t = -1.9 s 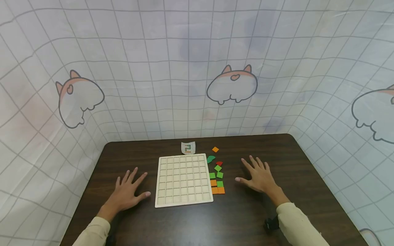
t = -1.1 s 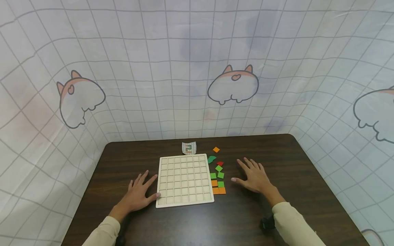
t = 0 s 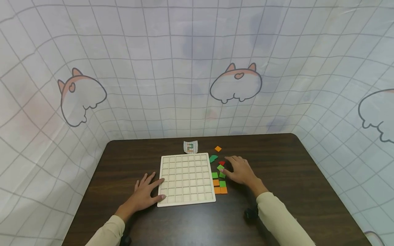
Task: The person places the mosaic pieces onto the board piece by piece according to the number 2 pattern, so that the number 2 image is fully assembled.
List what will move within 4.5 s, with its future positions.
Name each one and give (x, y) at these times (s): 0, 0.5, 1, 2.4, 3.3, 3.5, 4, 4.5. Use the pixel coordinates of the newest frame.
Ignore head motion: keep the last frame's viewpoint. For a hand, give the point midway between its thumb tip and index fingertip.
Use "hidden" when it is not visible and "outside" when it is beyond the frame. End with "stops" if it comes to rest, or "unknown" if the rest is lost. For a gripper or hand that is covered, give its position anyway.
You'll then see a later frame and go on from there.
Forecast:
right hand: (221, 162) (215, 156) stops

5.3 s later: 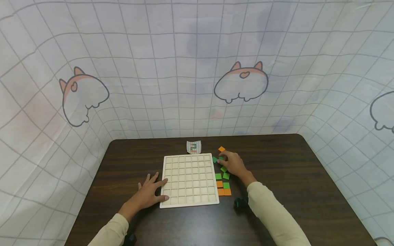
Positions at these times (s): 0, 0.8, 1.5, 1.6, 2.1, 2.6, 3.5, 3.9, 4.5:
dark green quarter-circle mosaic piece: (221, 158) (213, 157) (208, 161) (207, 161) (202, 161) (197, 163) (196, 163) stops
right hand: (217, 157) (210, 156) (205, 160) (204, 160) (200, 160) (196, 162) stops

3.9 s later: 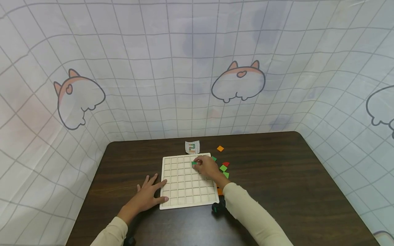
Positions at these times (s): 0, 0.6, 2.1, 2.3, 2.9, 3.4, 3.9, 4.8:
right hand: (193, 162) (193, 162) (193, 163) (193, 163) (197, 162) (209, 163) (220, 165) (221, 166)

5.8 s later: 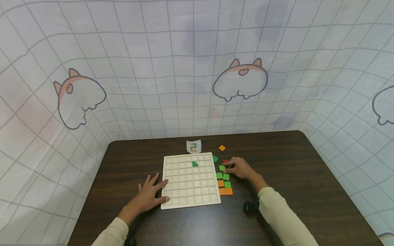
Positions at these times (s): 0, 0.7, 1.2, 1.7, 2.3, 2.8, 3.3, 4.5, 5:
light green square mosaic piece: (222, 168) (223, 168) (223, 167) (222, 166) (220, 165) (214, 167) (211, 167) (195, 166) (192, 165)
right hand: (221, 166) (222, 167) (221, 166) (221, 165) (219, 164) (214, 165) (211, 165) (196, 164) (192, 162)

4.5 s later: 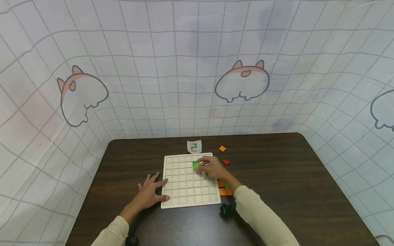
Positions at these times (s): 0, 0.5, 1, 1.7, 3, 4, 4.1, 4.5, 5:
right hand: (196, 164) (192, 162) (191, 161) (189, 161) (189, 162) (213, 150) (215, 148) (221, 147) (220, 147)

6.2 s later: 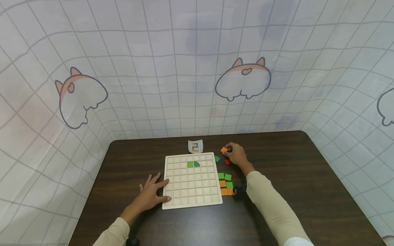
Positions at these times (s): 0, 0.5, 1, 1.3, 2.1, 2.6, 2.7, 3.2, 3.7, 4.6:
orange square mosaic piece: (224, 150) (226, 150) (227, 152) (223, 152) (203, 155) (194, 158) (192, 158) (188, 161) (185, 164) (183, 164)
right hand: (222, 149) (223, 149) (223, 150) (220, 150) (202, 153) (194, 156) (193, 157) (188, 159) (185, 161) (184, 163)

